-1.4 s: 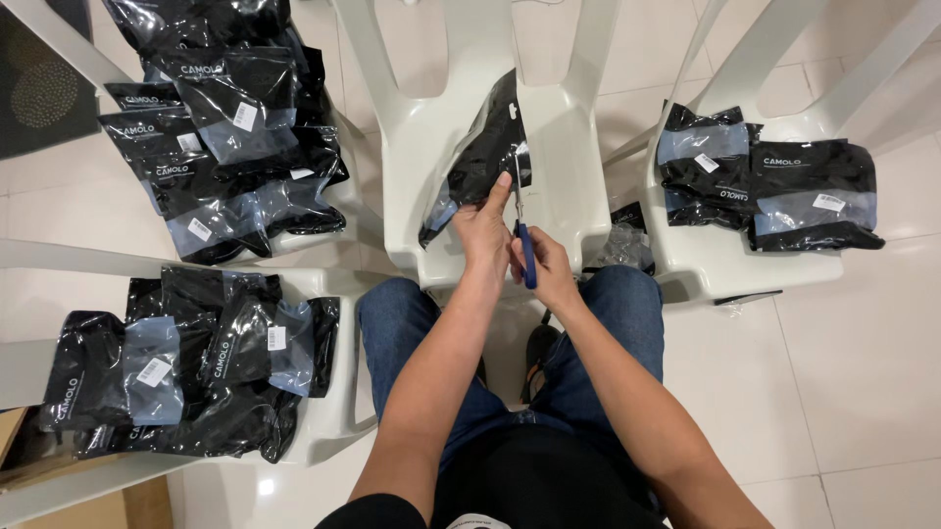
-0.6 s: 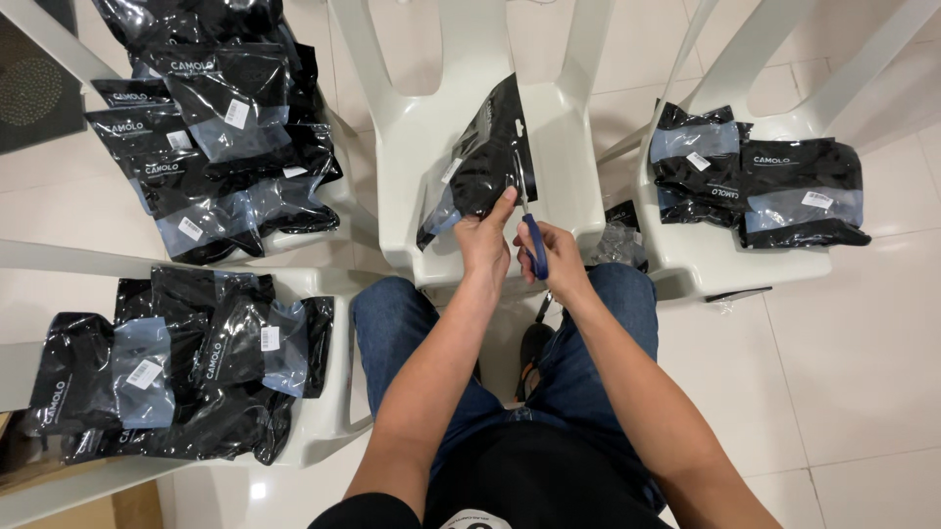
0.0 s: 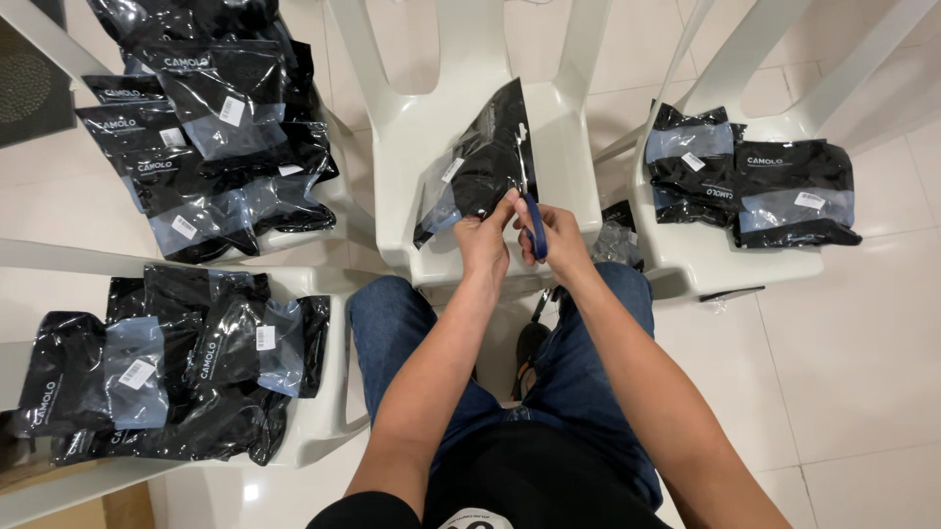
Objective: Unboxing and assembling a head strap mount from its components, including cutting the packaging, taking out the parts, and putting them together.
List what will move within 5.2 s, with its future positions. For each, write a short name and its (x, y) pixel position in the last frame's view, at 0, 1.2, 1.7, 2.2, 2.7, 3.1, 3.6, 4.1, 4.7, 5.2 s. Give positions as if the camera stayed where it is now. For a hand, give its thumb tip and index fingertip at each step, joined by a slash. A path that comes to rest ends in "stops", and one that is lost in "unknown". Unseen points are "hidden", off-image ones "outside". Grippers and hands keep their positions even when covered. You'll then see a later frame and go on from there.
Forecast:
black CAMOLO pouch: (479, 168) (476, 178) (472, 186) (478, 189) (484, 179) (485, 184) (488, 186) (497, 181) (494, 193) (492, 176)
blue-handled scissors: (528, 200) (530, 157) (527, 137) (538, 181) (551, 190) stops
left hand: (520, 197)/(504, 197) (529, 211)/(514, 217) (522, 225)/(506, 225) (494, 212)/(485, 212) (521, 293)/(511, 304) (505, 178)/(489, 155) (506, 171)/(495, 159) (504, 170)/(496, 182) (505, 209)/(495, 217) (446, 183)/(436, 191)
right hand: (516, 208)/(518, 235) (512, 158)/(527, 197) (515, 140)/(529, 177) (547, 200)/(558, 187) (497, 142)/(515, 155) (488, 145)/(498, 150) (497, 157)/(496, 163) (515, 169)/(513, 172) (510, 198)/(519, 201) (544, 184)/(551, 182)

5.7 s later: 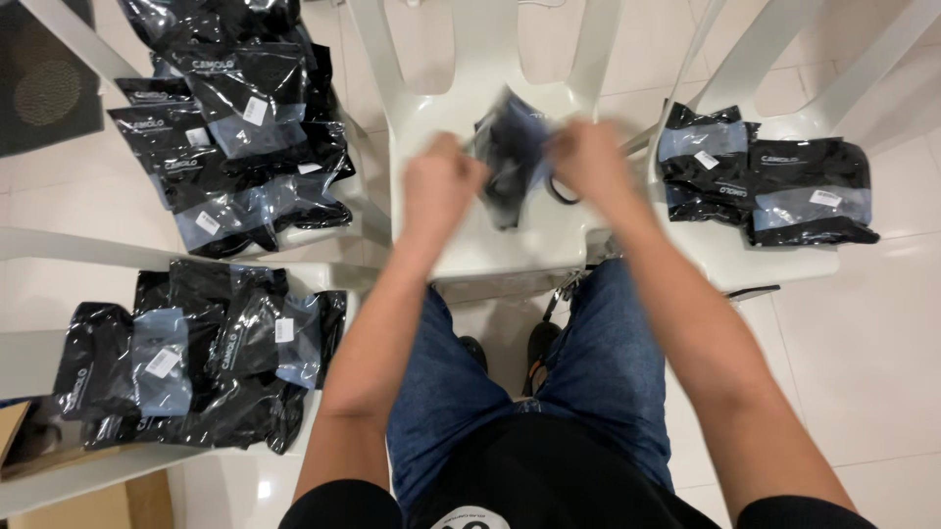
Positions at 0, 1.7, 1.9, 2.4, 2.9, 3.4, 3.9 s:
black CAMOLO pouch: (509, 157) (522, 168) (525, 165) (527, 177) (521, 173) (506, 152) (453, 111)
left hand: (468, 170)/(456, 176) (502, 142)/(499, 140) (503, 141)/(503, 140) (498, 135)/(504, 130) (488, 167)/(498, 128) (417, 131)/(398, 94) (413, 158)/(415, 120)
right hand: (553, 163)/(553, 157) outside (641, 131)/(658, 138) (528, 177)/(534, 168) (545, 148)/(549, 142) (551, 152)/(524, 130) (498, 147)/(487, 137)

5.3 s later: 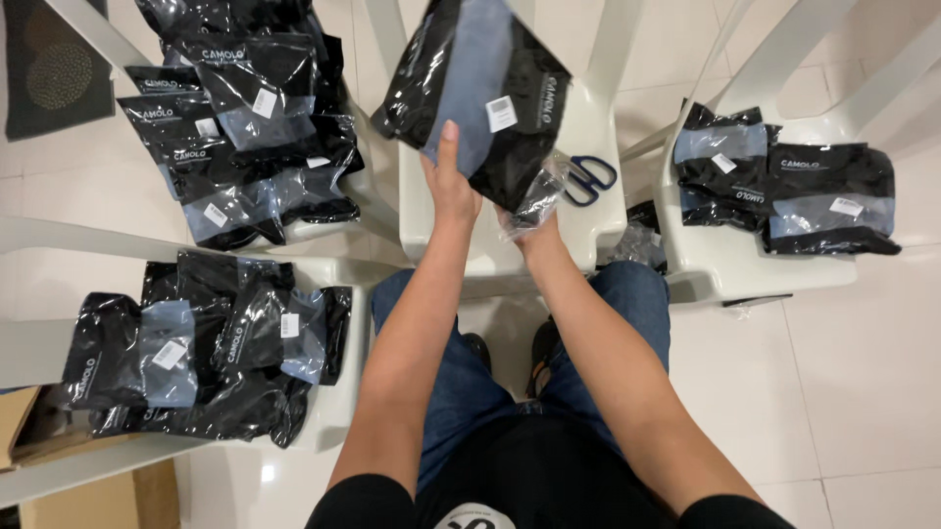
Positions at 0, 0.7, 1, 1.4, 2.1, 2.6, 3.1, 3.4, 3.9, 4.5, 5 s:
black CAMOLO pouch: (473, 100) (464, 156) (477, 185) (474, 169) (489, 179) stops
small clear plastic bag: (535, 198) (599, 184) (537, 189) (519, 183) (493, 199) (485, 178) (483, 177) (490, 187) (498, 185) (515, 166) (521, 141)
clear zip bag: hidden (574, 142) (511, 146) (512, 143) (510, 129) (509, 118) stops
round black mount part: hidden (575, 139) (512, 145) (510, 145) (501, 149) (494, 152) (494, 152) (494, 152) (494, 152) (494, 152) hidden
left hand: (457, 127)/(445, 105) (425, 172)/(441, 167) (469, 227)/(487, 230) (453, 190)/(453, 210) (510, 209)/(492, 165) (500, 188)/(478, 170) (501, 187)/(479, 169) (475, 187)/(470, 150) (495, 197)/(498, 188) (515, 155)/(518, 148) (517, 141)/(503, 137)
right hand: (546, 148)/(507, 142) (614, 135)/(558, 137) (542, 140)/(522, 155) (531, 136)/(542, 151) (531, 136)/(506, 125) (543, 92)/(545, 99) (651, 185)/(667, 175) (502, 192)/(498, 175) (495, 207)/(500, 185) (521, 166)/(522, 168) (514, 152)/(530, 151)

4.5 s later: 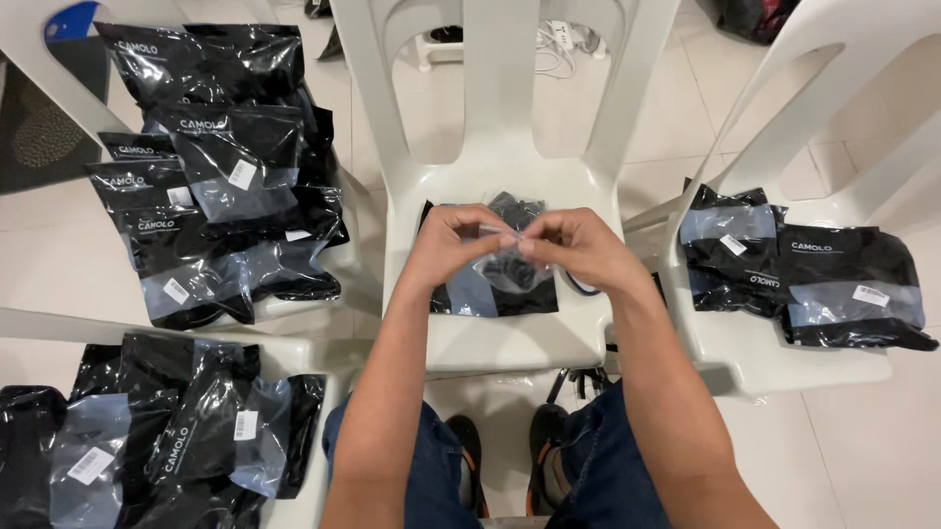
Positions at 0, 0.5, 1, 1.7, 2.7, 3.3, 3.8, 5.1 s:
small clear plastic bag: (513, 259) (520, 229) (512, 243) (515, 247) (496, 245) (494, 218) (484, 212) (519, 255)
small black mount clip: (518, 272) hidden hidden hidden (496, 260) (463, 197) (460, 204) hidden
left hand: (513, 247)/(516, 240) (516, 232)/(500, 225) (502, 235)/(513, 240) (505, 256)/(511, 248) (465, 254)/(454, 234) (423, 226)/(440, 225) (434, 217)/(439, 175) (519, 229)/(518, 230)
right hand: (520, 258)/(521, 260) (512, 240)/(529, 239) (510, 252)/(507, 249) (514, 243)/(515, 241) (529, 244)/(532, 243) (516, 237)/(515, 205) (515, 241)/(509, 227) (531, 233)/(535, 217)

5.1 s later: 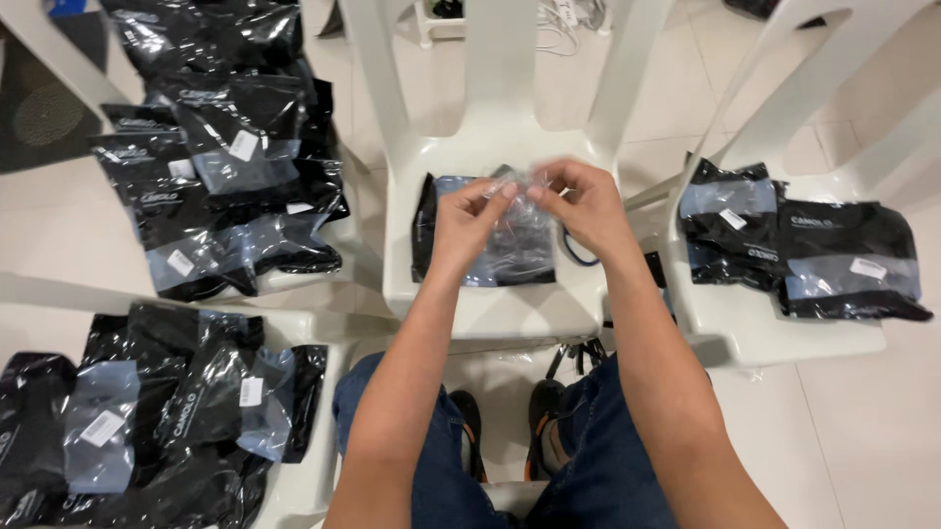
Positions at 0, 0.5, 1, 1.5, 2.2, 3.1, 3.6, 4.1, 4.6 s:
small clear plastic bag: (518, 220) (671, 171) hidden hidden hidden hidden hidden hidden hidden
clear zip bag: hidden (541, 191) (545, 186) (499, 210) (527, 216) (525, 241) (515, 223) (527, 216) (506, 173)
round black mount part: hidden (526, 195) (515, 213) (503, 235) (520, 243) (516, 240) (514, 239) (502, 205) (488, 168)
left hand: (518, 193)/(517, 195) (531, 230)/(538, 199) (521, 177)/(528, 181) (504, 189)/(499, 184) (519, 198)/(520, 205) (519, 247)/(515, 244) (497, 236)/(489, 231) (517, 225)/(516, 210) (441, 176)/(477, 150)
right hand: (530, 199)/(534, 183) (709, 169)/(718, 170) (613, 186)/(618, 185) (511, 203)/(512, 199) (512, 220)/(535, 217) (519, 246)/(529, 238) (547, 208)/(547, 205) (555, 209)/(538, 215) (518, 207)/(542, 153)

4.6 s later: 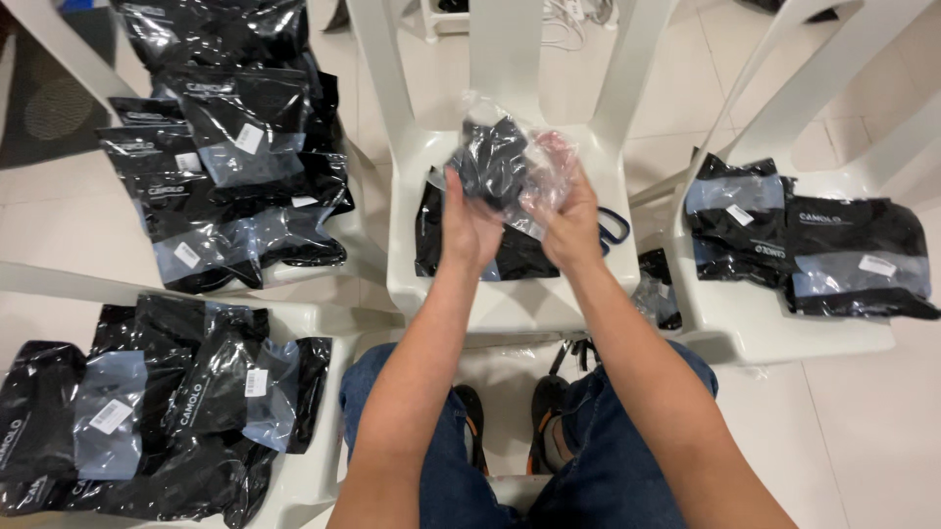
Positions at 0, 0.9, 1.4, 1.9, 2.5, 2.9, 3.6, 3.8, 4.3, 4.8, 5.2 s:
clear zip bag: (510, 165) (513, 179) (471, 180) (478, 186) (461, 171) (526, 206) (531, 152) (518, 196) (520, 206) (535, 215) (553, 215)
round black mount part: (493, 162) (521, 198) (508, 203) (532, 210) (510, 229) hidden hidden hidden hidden hidden hidden
left hand: (445, 169)/(482, 143) (529, 199)/(514, 169) (474, 170)/(473, 177) (465, 170)/(481, 178) (442, 166)/(459, 139) (515, 200)/(539, 184) (525, 196)/(492, 149) (504, 218)/(496, 175) (502, 170)/(500, 172) (537, 185)/(532, 185) (559, 195)/(558, 197)
right hand: (522, 202)/(548, 147) (565, 188)/(537, 190) (549, 183)/(526, 187) (554, 182)/(538, 182) (483, 239)/(497, 208) (574, 165)/(568, 153) (638, 146)/(655, 150) (638, 158)/(685, 101) (570, 190)/(580, 166) (560, 209)/(579, 152) (568, 212)/(568, 203)

